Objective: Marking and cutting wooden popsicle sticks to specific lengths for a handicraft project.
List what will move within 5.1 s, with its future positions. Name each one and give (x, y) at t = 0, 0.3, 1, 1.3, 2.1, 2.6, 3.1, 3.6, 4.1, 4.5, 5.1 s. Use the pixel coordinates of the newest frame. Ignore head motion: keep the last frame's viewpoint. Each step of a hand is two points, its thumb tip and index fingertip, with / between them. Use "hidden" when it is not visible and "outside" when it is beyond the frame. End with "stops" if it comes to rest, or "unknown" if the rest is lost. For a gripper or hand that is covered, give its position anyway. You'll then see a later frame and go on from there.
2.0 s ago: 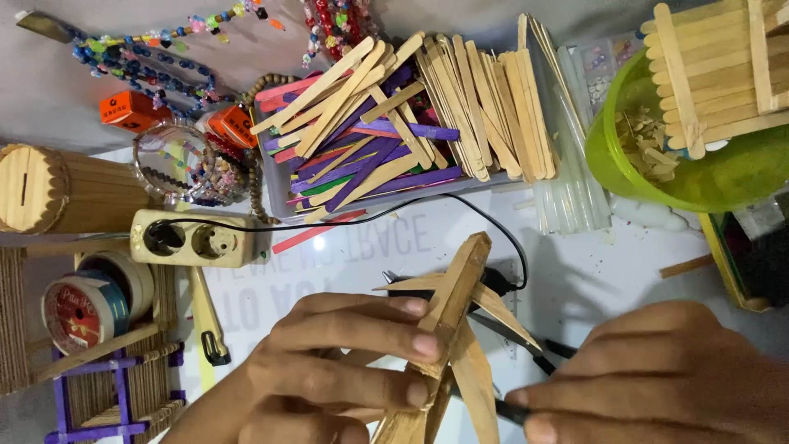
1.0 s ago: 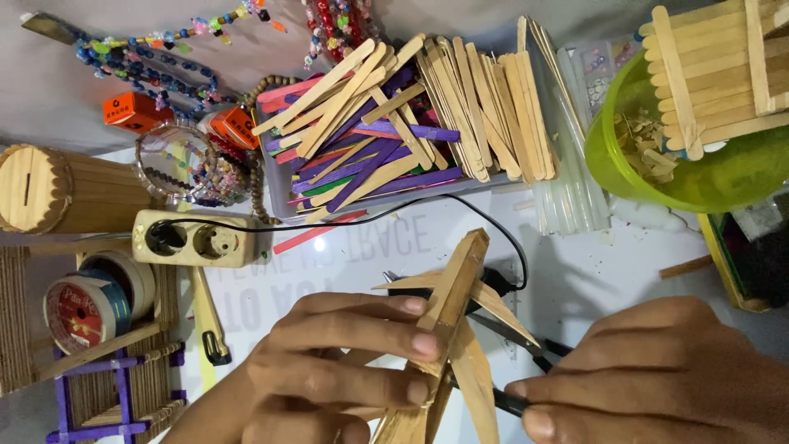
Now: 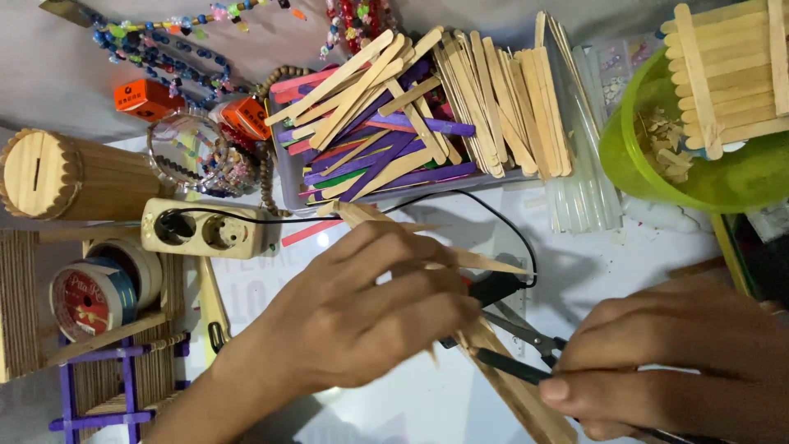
pointed wooden stick model with fins: (401, 253) (386, 251) (407, 242) (406, 239) (419, 239) (426, 234) (416, 228) (417, 227) (422, 224) (424, 222) (432, 227)
flat panel of glued popsicle sticks: (524, 395) (570, 432) (628, 437) (627, 438) (625, 439) (633, 441) (630, 443) (629, 440) (625, 437) (599, 421) (554, 393)
dark pencil: (536, 375) (583, 399) (692, 435) (659, 438) (694, 429) (677, 434) (682, 438) (672, 434) (676, 429) (679, 435) hidden
left hand: (445, 315)/(466, 304) (532, 330)/(567, 335) (551, 323)/(524, 345) (553, 310)/(516, 342) (570, 332)/(536, 356) (562, 329)/(521, 360) (548, 315)/(512, 350) (553, 320)/(516, 350) (556, 316)/(520, 357) (554, 317)/(517, 357) (461, 340)/(448, 368)
right hand: outside/(544, 395) outside/(599, 400) (601, 426)/(566, 389) (587, 424)/(554, 384) (596, 408)/(579, 386) (586, 409)/(565, 384) (577, 405)/(560, 380) (577, 400)/(562, 378) (582, 398)/(565, 383) (568, 392)/(562, 386) unknown

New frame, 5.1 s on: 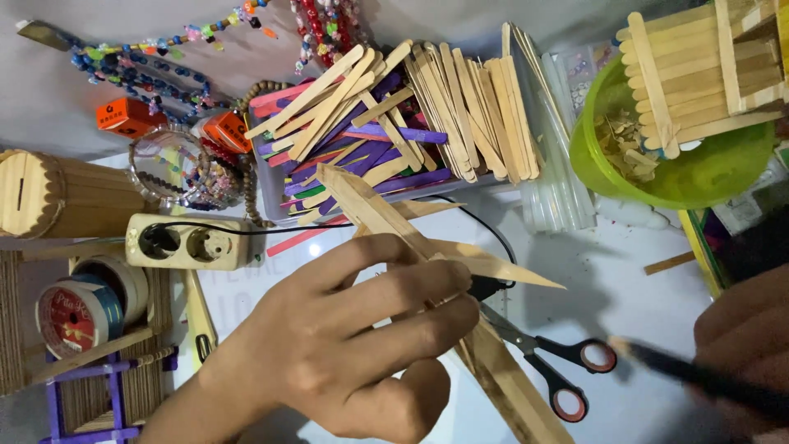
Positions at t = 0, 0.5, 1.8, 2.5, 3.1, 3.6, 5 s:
pointed wooden stick model with fins: (394, 234) (389, 238) (290, 292) (294, 300) stops
flat panel of glued popsicle sticks: (512, 388) (488, 406) (529, 340) (465, 360) (428, 335) (274, 331) (433, 382)
dark pencil: hidden hidden (644, 402) (594, 428) (622, 271) stops
black hot glue gun: (483, 286) (483, 286) (483, 286) (483, 286) (483, 286) (430, 284) (380, 268)
black and red scissors: (530, 345) (530, 345) (530, 345) (530, 345) (516, 322) (558, 374) (522, 353)
left hand: (426, 342)/(412, 369) (409, 394)/(451, 352) (304, 364)/(341, 337) (470, 366)/(463, 373) (437, 352)/(432, 329) (308, 355)/(288, 322) (429, 400)/(427, 390)

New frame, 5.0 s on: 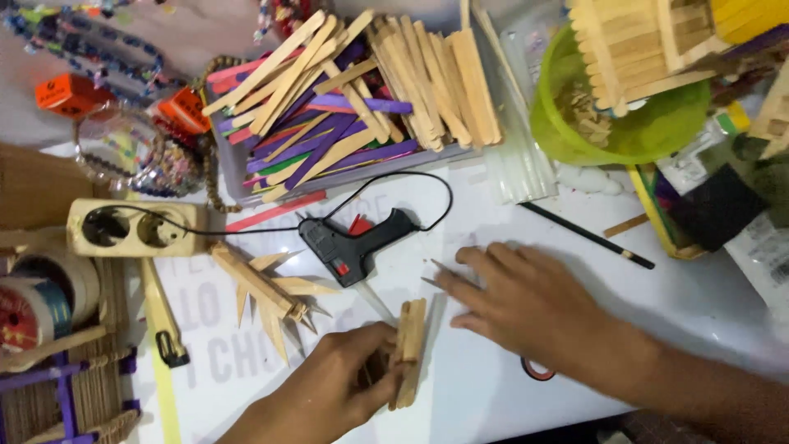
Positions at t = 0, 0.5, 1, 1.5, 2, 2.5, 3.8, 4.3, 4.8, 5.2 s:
flat panel of glued popsicle sticks: (408, 353) (457, 304) (454, 295) (435, 285) (436, 282) (433, 283) (431, 279) stops
dark pencil: (586, 234) (586, 234) (532, 215) (536, 231) (495, 247) (492, 252) (510, 270) (507, 276) (504, 269) (516, 271)
black and red scissors: (493, 314) (557, 264) (638, 264) stops
clear plastic set square: (454, 253) (454, 253) (454, 253) (464, 252) (483, 258) (484, 264) (479, 280) (479, 279) (480, 274) (483, 273)
left hand: (405, 370)/(402, 361) (448, 334)/(443, 257) (455, 349)/(463, 318) (461, 348)/(450, 319) (460, 343)/(447, 322) (455, 345)/(447, 322) (447, 340)/(446, 310) (447, 346)/(457, 306) (448, 339)/(451, 303) (448, 332)/(443, 303)
right hand: (453, 310)/(444, 271) (569, 275)/(552, 250) (546, 219)/(540, 205) (476, 246)/(465, 209) (477, 276)/(480, 237) (517, 247)/(497, 242) (489, 312)/(484, 247) (493, 339)/(481, 242) (496, 334)/(480, 246) (504, 316)/(487, 241)

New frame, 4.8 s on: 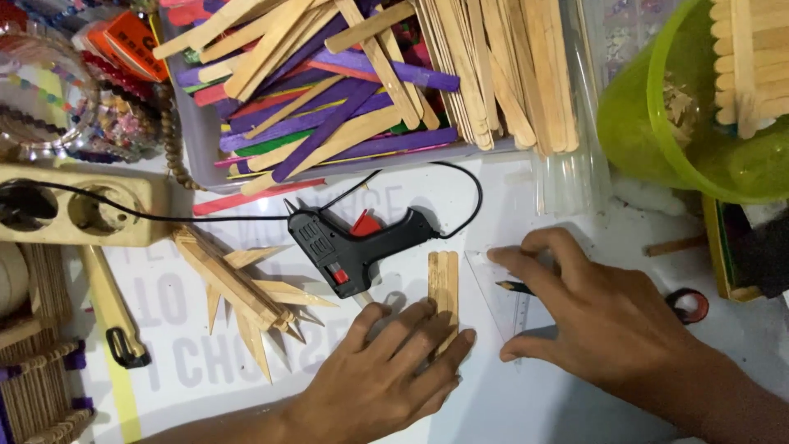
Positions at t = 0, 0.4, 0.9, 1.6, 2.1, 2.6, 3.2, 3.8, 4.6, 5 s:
flat panel of glued popsicle sticks: (444, 301) (444, 300) (441, 300) (442, 301) (441, 304) (458, 345) (452, 325) (447, 316) stops
dark pencil: (524, 289) (537, 293) (535, 308) (578, 377) (601, 421) (656, 390) (523, 377) (531, 362) (661, 331) (580, 339)
clear plastic set square: (501, 298) (506, 300) (503, 295) (489, 357) (494, 410) (564, 342) (443, 321) (426, 306) stops
left hand: (457, 373)/(468, 339) (459, 369)/(459, 337) (460, 369)/(455, 341) (467, 367)/(453, 344) (462, 367)/(451, 344) (406, 370)/(399, 371) (441, 394)/(449, 370) (455, 358)/(451, 338) (468, 366)/(441, 346) (468, 371)/(442, 343)
right hand: (506, 360)/(499, 258) (517, 341)/(507, 253) (521, 362)/(508, 273) (496, 435)/(488, 354) outside/(486, 441) (585, 375)/(573, 366) (492, 373)/(465, 337) (484, 369)/(474, 337) (728, 319)/(668, 300) (506, 343)/(489, 324)

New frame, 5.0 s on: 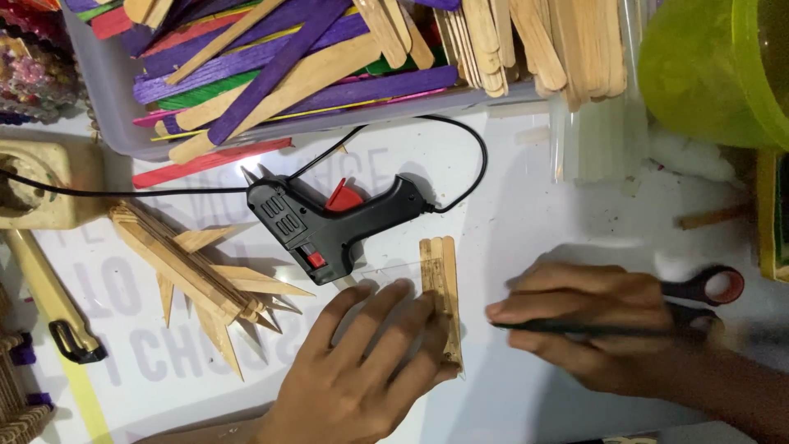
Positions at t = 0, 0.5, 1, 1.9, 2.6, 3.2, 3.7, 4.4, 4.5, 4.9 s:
dark pencil: (604, 329) (593, 355) (582, 358) (581, 363) (579, 359) stops
clear plastic set square: (414, 294) (411, 293) (412, 287) (414, 279) (413, 275) (410, 309) (411, 322) (410, 278) stops
left hand: (467, 365)/(437, 333) (459, 362)/(437, 329) (462, 349)/(439, 330) (455, 344)/(436, 308) (463, 350)/(438, 304) (453, 362)/(458, 347) (455, 357)/(456, 341) (440, 331)/(434, 308) (436, 326)/(436, 306) (431, 328)/(437, 305)
right hand: (513, 331)/(493, 310) (504, 323)/(490, 312) (489, 322)/(495, 322) stops

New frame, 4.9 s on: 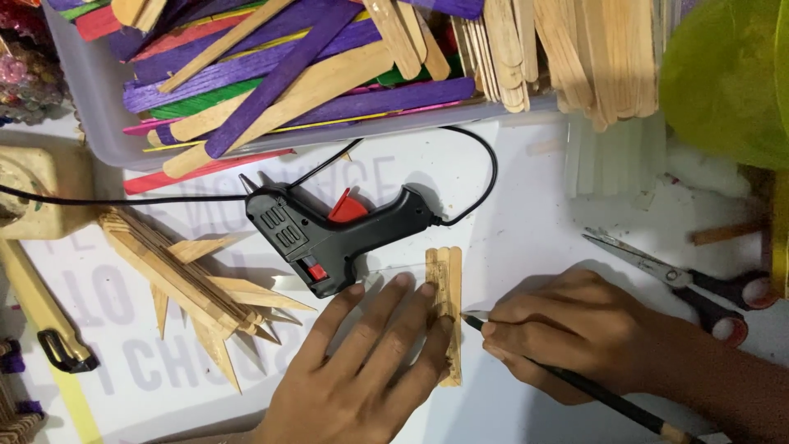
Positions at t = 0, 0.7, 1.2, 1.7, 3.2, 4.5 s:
left hand: (436, 349)/(442, 323) (470, 371)/(443, 308) (467, 378)/(430, 310) (470, 356)/(440, 293) (445, 341)/(465, 295) (465, 331)/(453, 296)
right hand: (494, 338)/(497, 335) (492, 335)/(502, 338) (492, 335)/(502, 337) (493, 334)/(501, 336) (489, 330)/(514, 338) (495, 331)/(506, 336)

